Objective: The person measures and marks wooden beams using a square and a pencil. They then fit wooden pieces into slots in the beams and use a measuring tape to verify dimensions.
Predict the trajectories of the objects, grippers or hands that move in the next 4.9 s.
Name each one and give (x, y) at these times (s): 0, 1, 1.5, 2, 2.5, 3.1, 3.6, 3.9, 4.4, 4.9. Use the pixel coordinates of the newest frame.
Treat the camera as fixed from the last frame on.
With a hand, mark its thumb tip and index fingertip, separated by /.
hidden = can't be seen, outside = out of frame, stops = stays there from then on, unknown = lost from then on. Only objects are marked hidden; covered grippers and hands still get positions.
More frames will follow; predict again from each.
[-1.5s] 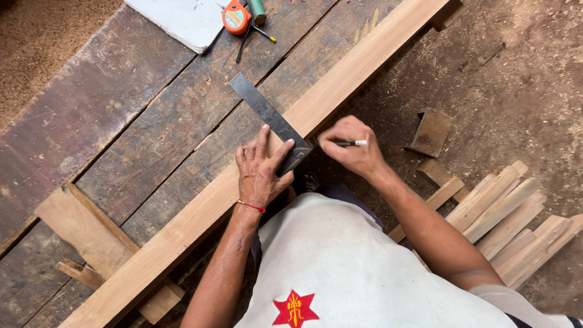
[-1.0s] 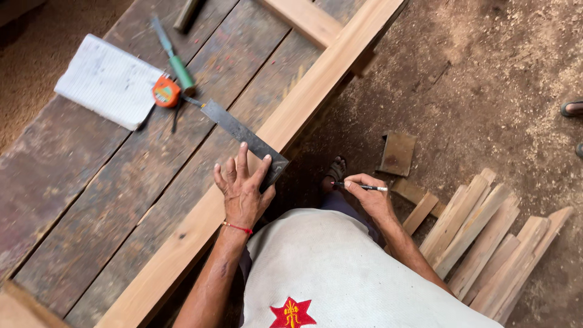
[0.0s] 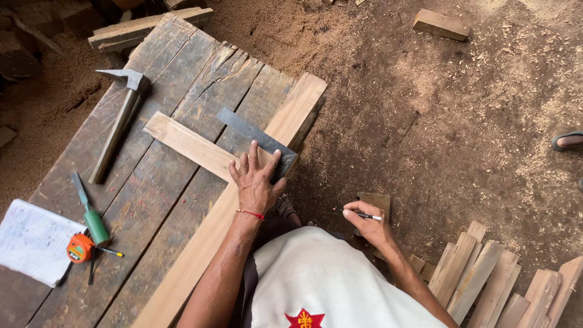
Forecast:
metal try square: (261, 140) (256, 152) (258, 152) (257, 152) (256, 151) (255, 150) (255, 149) (261, 142) (264, 138) (269, 137)
black pencil with white end: (361, 215) (345, 140) (322, 157) (318, 161) (317, 162) (289, 151) (338, 158) (343, 152) (340, 148) (324, 144)
left hand: (283, 184)/(277, 154) (283, 196)/(278, 168) (288, 196)/(281, 168) (287, 196)/(281, 167) (287, 197)/(281, 167) (287, 196)/(280, 165) (288, 193)/(281, 163) (291, 184)/(285, 155) (295, 180)/(288, 153) (299, 180)/(291, 150)
right hand: (347, 215)/(346, 209) (334, 144)/(329, 138) (314, 160)/(308, 153) (310, 163)/(305, 157) (308, 164)/(303, 159) (280, 156)/(276, 147) (328, 162)/(325, 159) (332, 155)/(329, 150) (330, 150)/(327, 146) (312, 147)/(308, 139)

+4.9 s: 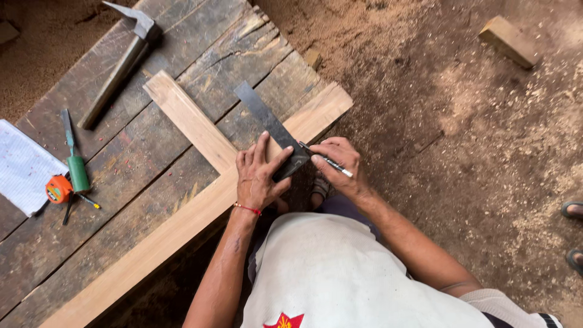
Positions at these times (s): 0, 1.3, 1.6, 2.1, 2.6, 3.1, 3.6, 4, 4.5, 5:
metal try square: (272, 125) (98, 310) (99, 308) (108, 326) outside outside (85, 254) (240, 159) (246, 134) (247, 130)
black pencil with white end: (327, 160) (314, 102) (322, 100) (316, 101) (317, 105) (316, 114) (305, 113) (354, 147) (345, 171) (322, 172)
long pale wooden beam: (191, 217) (163, 242) (160, 250) (172, 254) (195, 237) (184, 252) (170, 237) stops
left hand: (287, 182)/(290, 149) (132, 288)/(122, 295) (133, 280)/(119, 290) (111, 308)/(126, 308) (106, 301)/outside (86, 324)/outside (134, 255)/(122, 261) (260, 207)/(260, 184) (269, 192)/(265, 162) (271, 190)/(267, 161)
right hand: (313, 158)/(313, 147) (326, 137)/(304, 105) (333, 140)/(318, 105) (319, 138)/(310, 109) (319, 137)/(313, 114) (311, 139)/(315, 124) (302, 145)/(297, 123) (341, 146)/(338, 138) (344, 170)/(335, 154) (313, 168)/(310, 161)

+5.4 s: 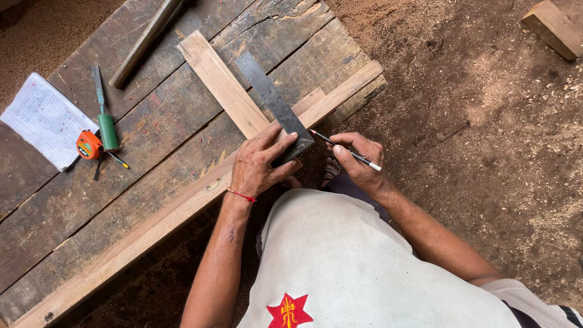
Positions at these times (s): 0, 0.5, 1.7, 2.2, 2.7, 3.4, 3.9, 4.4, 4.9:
metal try square: (275, 101) (276, 99) (296, 87) stops
black pencil with white end: (346, 150) (343, 148) (374, 145) (374, 142) (372, 142) (368, 139) (366, 138) (361, 129) (375, 123)
left hand: (295, 165)/(294, 136) (293, 162)/(294, 134) (309, 151)/(313, 121) (312, 150)/(315, 120) (311, 151)/(317, 120) (312, 149)/(317, 120) (312, 151)/(316, 120) (310, 149)/(314, 119) (303, 144)/(313, 115)
right hand: (337, 146)/(334, 139) (332, 145)/(329, 137) (362, 141)/(358, 132) (362, 138)/(359, 129) (360, 138)/(357, 129) (356, 135)/(353, 126) (353, 134)/(350, 125) (345, 126)/(341, 117) (356, 127)/(350, 125)

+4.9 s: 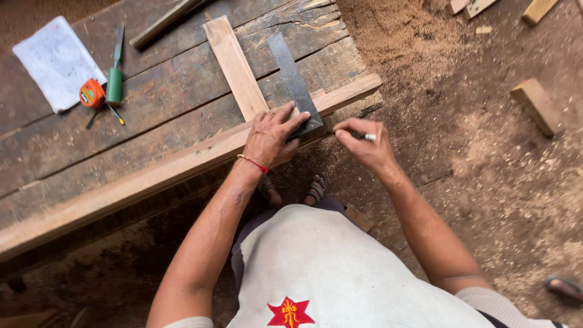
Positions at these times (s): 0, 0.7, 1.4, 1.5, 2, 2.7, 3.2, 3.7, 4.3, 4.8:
metal try square: (297, 87) (175, 202) (62, 237) (54, 233) (40, 211) (37, 197) (38, 194) (37, 193) (39, 191) (43, 191)
black pencil with white end: (360, 136) (278, 186) (163, 218) (158, 211) (118, 216) (80, 244) (70, 244) (59, 247) (49, 240) (89, 248)
left hand: (291, 141)/(305, 116) (176, 240)/(175, 221) (88, 269)/(79, 254) (79, 266)/(71, 251) (59, 255)/(49, 236) (60, 245)/(53, 224) (61, 245)/(53, 223) (59, 244)/(52, 223) (62, 242)/(56, 221) (65, 242)/(59, 221)
right hand: (342, 136)/(338, 133) (260, 191)/(262, 184) (153, 233)/(154, 225) (147, 226)/(151, 217) (106, 220)/(111, 215) (70, 242)/(70, 232) (59, 240)/(59, 229) (48, 244)/(48, 232) (38, 239)/(41, 227) (77, 246)/(81, 235)

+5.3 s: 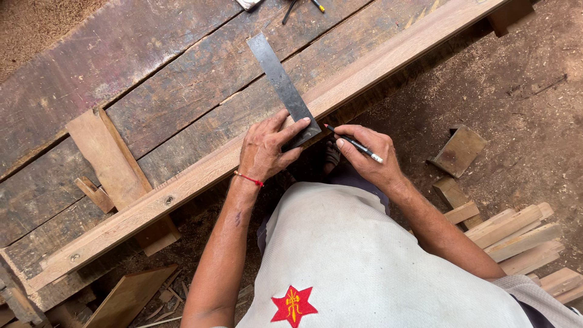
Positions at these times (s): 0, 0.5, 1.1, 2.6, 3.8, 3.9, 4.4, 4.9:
metal try square: (286, 89) (287, 89) (287, 90) (220, 155) (138, 180) (137, 176) (141, 178) (143, 179)
black pencil with white end: (354, 144) (354, 140) (352, 140) (220, 199) (161, 250) (146, 255) (134, 255) (135, 250)
left hand: (297, 153)/(306, 121) (297, 154)/(306, 123) (299, 153)/(308, 124) (220, 178)/(230, 164) (143, 246)/(166, 234) (134, 248)/(147, 238) (133, 252)/(130, 241) (133, 248)/(129, 236)
right hand: (339, 142)/(337, 130) (338, 138)/(336, 125) (336, 140)/(334, 127) (246, 188)/(245, 179) (180, 197)/(167, 185) (180, 195)/(167, 182) (179, 199)/(165, 187) (183, 199)/(169, 189)

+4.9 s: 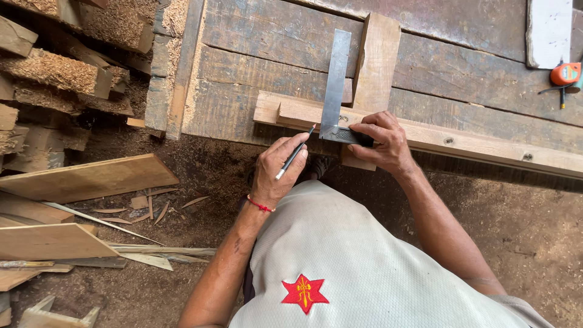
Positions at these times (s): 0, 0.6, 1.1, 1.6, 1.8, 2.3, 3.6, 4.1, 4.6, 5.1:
metal try square: (332, 94) (332, 93) (331, 92) (326, 91) (317, 92) (312, 92) (314, 91) (313, 93) (316, 86) (319, 153)
black pencil with white end: (295, 152) (312, 148) (310, 138) (282, 164) (276, 162) (274, 159) (280, 152) (285, 152) (283, 165) (304, 174)
left hand: (303, 150)/(304, 134) (316, 144)/(319, 130) (316, 136)/(319, 122) (291, 159)/(294, 149) (284, 156)/(287, 146) (280, 153)/(283, 142) (288, 144)/(290, 132) (292, 144)/(295, 133) (292, 160)/(299, 161) (330, 190)/(334, 169)
right hand: (351, 147)/(353, 128) (350, 149)/(352, 129) (348, 147)/(351, 127) (344, 146)/(346, 127) (335, 146)/(337, 127) (330, 146)/(332, 126) (332, 147)/(332, 127) (331, 147)/(332, 127) (335, 142)/(336, 123) (350, 188)/(357, 166)

